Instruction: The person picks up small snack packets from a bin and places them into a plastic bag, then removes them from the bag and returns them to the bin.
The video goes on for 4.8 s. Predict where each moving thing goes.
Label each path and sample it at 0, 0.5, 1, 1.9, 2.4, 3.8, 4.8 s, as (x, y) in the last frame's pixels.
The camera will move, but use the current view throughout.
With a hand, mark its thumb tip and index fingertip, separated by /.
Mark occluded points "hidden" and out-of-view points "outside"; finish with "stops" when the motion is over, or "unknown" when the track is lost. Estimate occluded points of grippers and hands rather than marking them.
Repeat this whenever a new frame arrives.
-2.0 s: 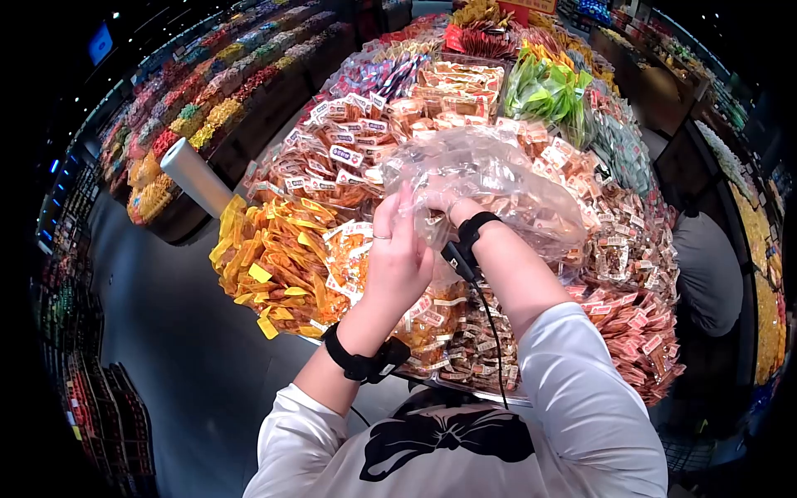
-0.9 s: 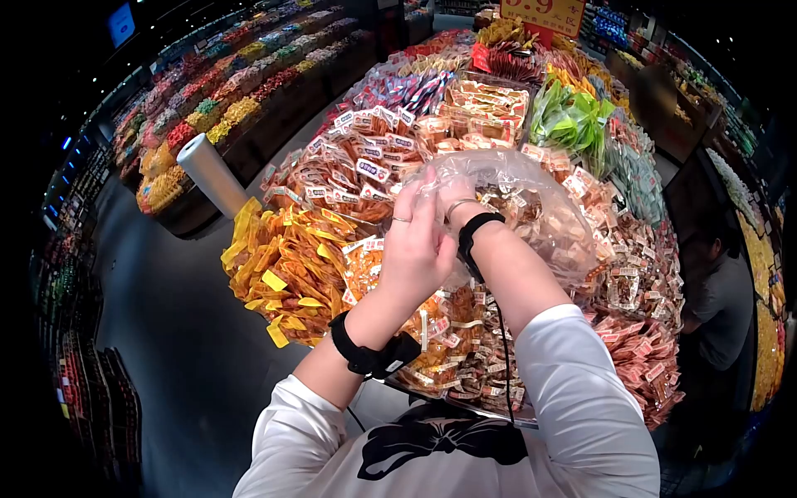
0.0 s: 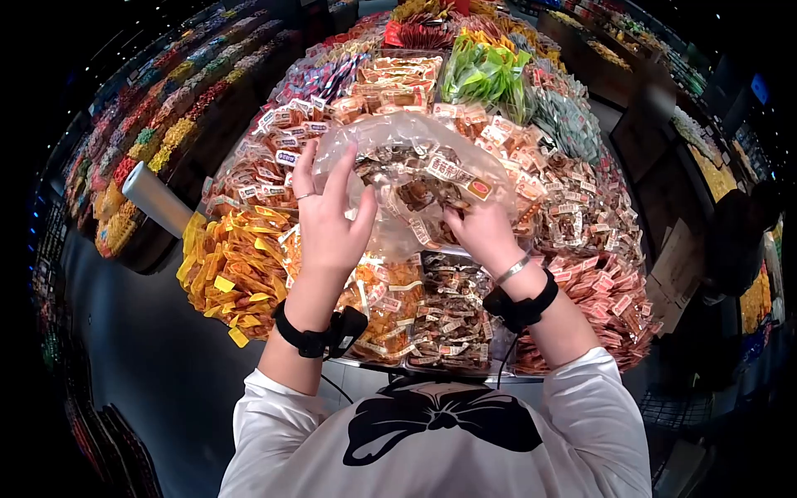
large clear plastic bag of snacks: (408, 181) (392, 184) stops
bunch of brown snack packets: (442, 193) (530, 290) (524, 283) (497, 295) (472, 314) (468, 321) (534, 319)
left hand: (361, 190)/(352, 147) (471, 295)/(474, 287) (441, 277)/(448, 273) (456, 294)/(459, 291) (464, 311)/(464, 298) (461, 319)/(465, 301) (480, 287)/(480, 282)
right hand: (447, 213)/(458, 203) (508, 296)/(507, 295) (522, 289)/(526, 313) (500, 306)/(511, 322) (480, 311)/(487, 331) (477, 322)/(483, 294) (550, 320)/(540, 301)

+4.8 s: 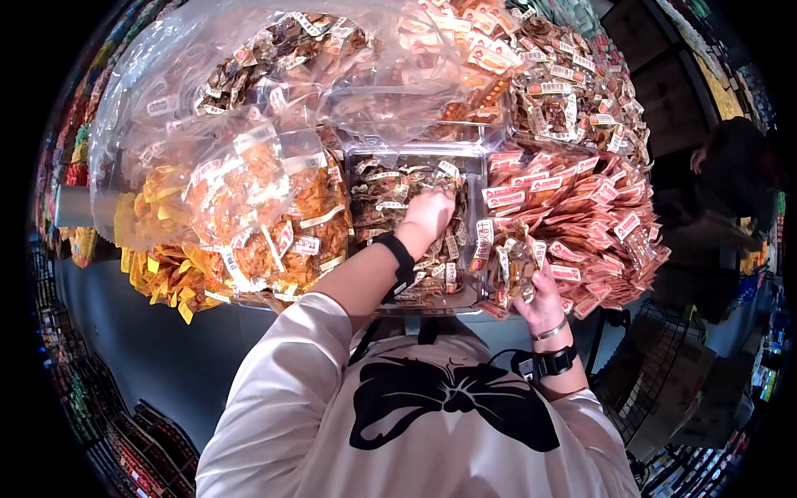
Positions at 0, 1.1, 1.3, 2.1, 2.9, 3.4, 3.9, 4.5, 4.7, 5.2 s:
bunch of brown snack packets: (511, 264) (402, 197) (398, 194) hidden hidden hidden hidden hidden hidden hidden
left hand: (439, 204)/(440, 196) (344, 188)/(336, 178) (352, 188)/(344, 177) (392, 169)/(398, 166) (420, 197)/(419, 170) (422, 190)/(415, 180) (387, 173)/(386, 160) (418, 215)/(414, 197) (422, 229)/(424, 215) (392, 222)/(391, 221)
right hand: (533, 271)/(520, 234) (425, 222)/(406, 195) (418, 216)/(398, 188) (412, 224)/(427, 184) (399, 229)/(428, 193) (395, 228)/(429, 188) (410, 208)/(430, 193) (426, 179)/(425, 158) (420, 180)/(418, 173) (401, 191)/(402, 186)

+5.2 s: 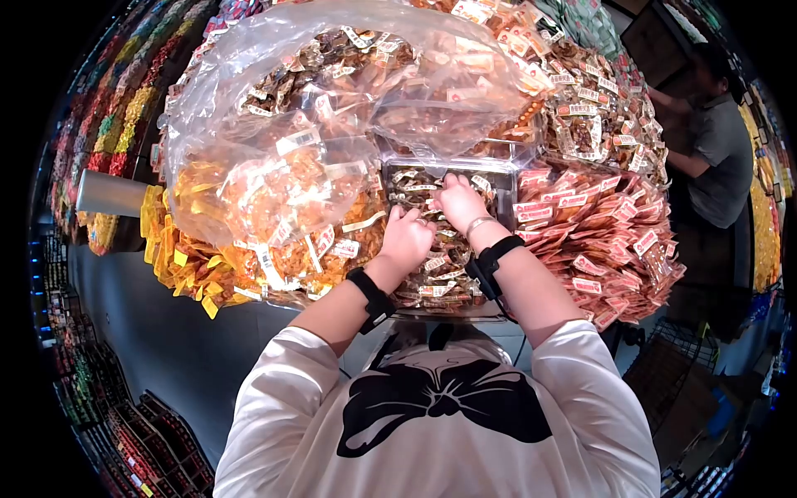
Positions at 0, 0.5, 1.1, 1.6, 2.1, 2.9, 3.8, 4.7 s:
left hand: (428, 231)/(426, 231) (434, 236)/(443, 219) (437, 234)/(438, 232) (468, 266)/(468, 260) (467, 312)/(463, 299) (465, 305)/(470, 298) (459, 285)/(459, 282) (465, 240)/(468, 222)
right hand: (436, 202)/(437, 198) (468, 205)/(471, 190) (456, 253)/(461, 210) (493, 263)/(488, 247) (486, 304)/(484, 299) (478, 266)/(480, 266) (474, 299)/(475, 294) (480, 307)/(479, 297)

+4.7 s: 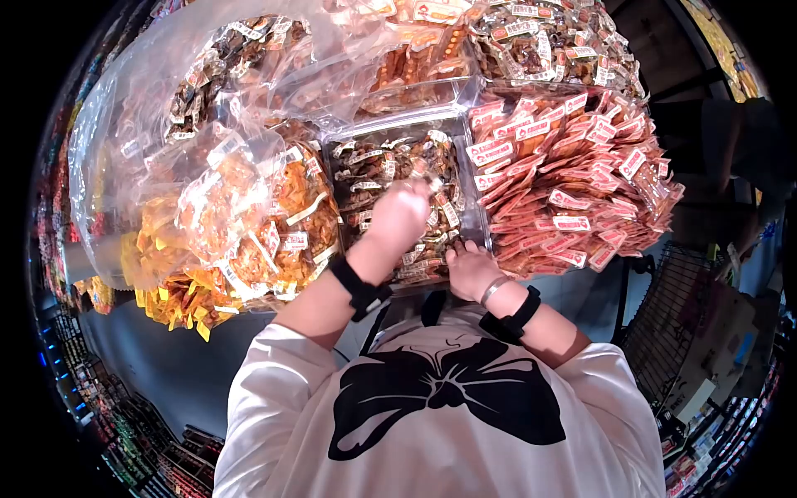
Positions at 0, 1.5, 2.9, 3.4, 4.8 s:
large clear plastic bag of snacks: (230, 110) (230, 110) (185, 100) (192, 140) (192, 140)
second bunch of brown snack packets: hidden hidden hidden (292, 219) (402, 201)
left hand: (420, 200)/(419, 180) (367, 188)/(365, 184) (101, 217)/(55, 194) (149, 288)/(96, 312) (376, 207)/(352, 190)
right hand: (457, 268)/(456, 257) (450, 259)/(447, 235) (134, 149)/(143, 126) (309, 243)/(302, 144) (447, 236)/(446, 234)

